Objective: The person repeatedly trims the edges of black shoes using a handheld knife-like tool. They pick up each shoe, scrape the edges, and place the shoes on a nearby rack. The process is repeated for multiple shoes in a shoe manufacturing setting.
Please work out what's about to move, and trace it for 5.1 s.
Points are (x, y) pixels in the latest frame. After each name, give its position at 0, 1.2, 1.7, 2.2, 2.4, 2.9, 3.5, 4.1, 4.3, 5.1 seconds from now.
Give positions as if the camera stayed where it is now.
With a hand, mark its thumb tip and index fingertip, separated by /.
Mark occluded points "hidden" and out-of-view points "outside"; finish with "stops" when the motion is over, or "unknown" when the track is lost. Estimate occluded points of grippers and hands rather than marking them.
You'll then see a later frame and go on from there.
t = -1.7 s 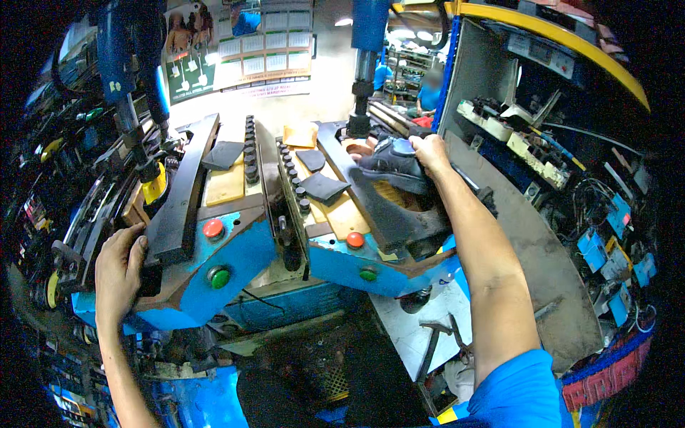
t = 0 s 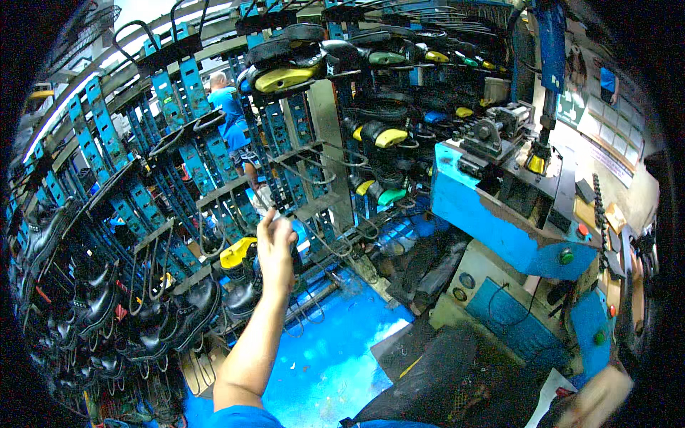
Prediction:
black shoe upper on yellow last: (294, 71) (318, 58) (411, 128) (486, 262) (491, 254) (514, 279) (568, 336) (561, 408) (565, 423) outside
black rubber sole with yellow inserts: hidden hidden (279, 56) (279, 56) (279, 56) (291, 48) (430, 314) (449, 382) (454, 387) (527, 395)
left hand: (293, 227)/(280, 206) (245, 53)/(247, 56) (387, 176)/(322, 134) (274, 248)/(263, 228) (309, 136)/(285, 103) (309, 69)/(299, 53) (395, 378)/(405, 352) (472, 334)/(464, 331) (459, 341)/(469, 327) (528, 342)/(543, 365)

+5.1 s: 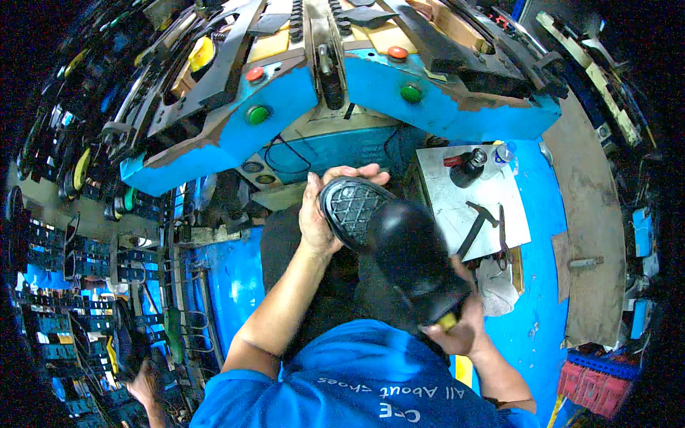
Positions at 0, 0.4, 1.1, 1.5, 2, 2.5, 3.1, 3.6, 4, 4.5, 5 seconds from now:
black shoe upper on yellow last: (415, 262) (403, 251) (400, 248) (391, 237) (376, 214) (361, 283) (367, 261) (355, 285) (341, 233) (340, 206) (341, 201)
black rubber sole with yellow inserts: (362, 219) (382, 200) (380, 199) (363, 191) (353, 229) (345, 264) (359, 255) (352, 280) (342, 248) (343, 222) (343, 214)
left hand: (305, 170)/(356, 170) (341, 169)/(396, 180) (357, 188)/(398, 188) (371, 215)/(366, 165) (344, 184)/(345, 175) (327, 270)/(360, 249) (358, 262)/(348, 228) (348, 316)/(350, 300) (335, 244)/(322, 212) (334, 231)/(325, 200) (336, 205)/(329, 171)
right hand: (421, 328)/(455, 259) (408, 321)/(440, 258) (406, 317)/(439, 254) (407, 305)/(430, 242) (397, 270)/(411, 204) (417, 288)/(372, 241) (389, 248)/(373, 214) (390, 333)/(381, 323) (351, 241)/(356, 206) (349, 224)/(353, 196) (347, 206)/(351, 172)

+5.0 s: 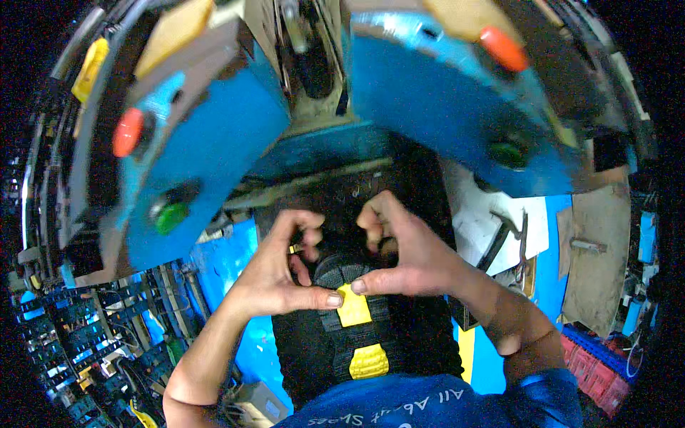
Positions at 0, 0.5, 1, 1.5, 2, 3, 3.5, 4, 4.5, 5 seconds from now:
black shoe upper on yellow last: (351, 289) (382, 386) (349, 345) (346, 329) (352, 337) (366, 330) (396, 351) (349, 316) (379, 332) (388, 323)
black rubber sole with yellow inserts: (358, 319) (382, 415) (367, 360) (352, 301) (357, 314) (380, 309) (361, 315) (332, 296) (378, 308) (389, 297)
knife-like metal shears: (523, 244) (523, 244) (523, 244) (520, 241) (416, 343) (445, 365) (514, 285) (404, 347) (430, 340) (424, 329)
left hand: (346, 303)/(326, 228) outside/(338, 403) (302, 397)/(330, 326) (314, 359)/(289, 306) (349, 345)/(301, 311) (365, 342)/(339, 312) (396, 351)/(303, 316) (310, 343)/(264, 313) (356, 350)/(328, 310) (369, 345)/(345, 308)
right hand: (361, 300)/(360, 227) (378, 308)/(349, 303) (426, 347)/(438, 299) (516, 246)/(521, 238) (434, 358)/(432, 338) (450, 376)/(451, 358) (516, 291)/(516, 268) (420, 367)/(420, 344) (441, 356)/(444, 334) (439, 340)/(440, 322)

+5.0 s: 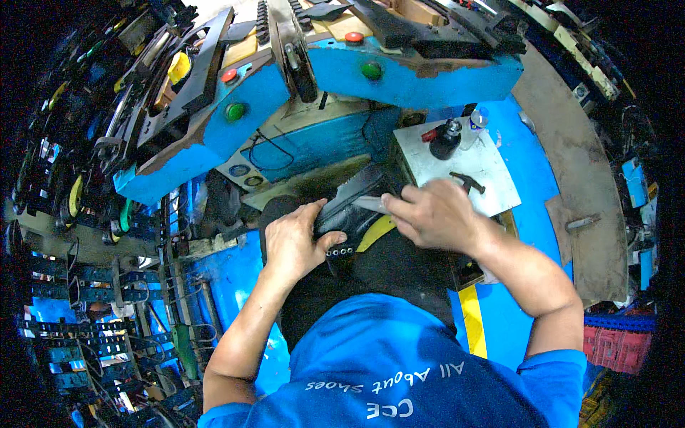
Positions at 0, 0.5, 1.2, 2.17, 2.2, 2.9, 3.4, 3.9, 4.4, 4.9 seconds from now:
black shoe upper on yellow last: (355, 214) (353, 214) (340, 226) (308, 184) (312, 186) (339, 199) (337, 201) (291, 156) (477, 14) (404, 17)
black rubber sole with yellow inserts: (351, 188) (350, 189) (331, 203) (298, 150) (302, 158) (334, 180) (326, 190) (263, 168) (454, 19) hidden
knife-like metal shears: (380, 205) (373, 208) (488, 200) stops
black hammer: (466, 187) (466, 187) hidden (461, 200) (461, 199) (476, 170) (447, 175) (457, 202) stops
left hand: (343, 238)/(322, 201) (338, 236)/(323, 204) (310, 266)/(280, 229) (302, 242)/(294, 179) (299, 237)/(291, 169) (312, 227)/(320, 166) (309, 235)/(314, 174) (303, 219)/(272, 161) (230, 93)/(213, 69) (215, 106)/(204, 89)
right hand: (397, 220)/(393, 203) (385, 221)/(387, 207) (425, 185)/(426, 162) (436, 183)/(457, 176) (442, 193)/(465, 186) (450, 170)/(446, 163) (442, 185)/(443, 186) (426, 207)/(431, 175) (525, 22)/(511, 13) outside/(392, 0)

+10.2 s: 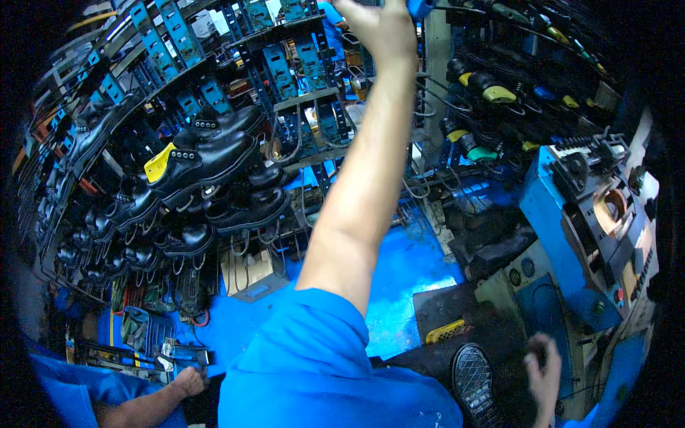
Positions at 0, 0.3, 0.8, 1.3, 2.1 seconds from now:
black rubber sole with grid pattern: (474, 385) (474, 385) (471, 393) outside (553, 407)
black shoe upper on blue last: (420, 7) (612, 240) (561, 408) hidden outside
left hand: outside (582, 278)/(564, 198) (446, 370)/(460, 351) (534, 377)/(545, 379) (571, 374)/(562, 403)
right hand: (528, 359)/(538, 337) (603, 337)/(618, 292) outside/(551, 422) unknown

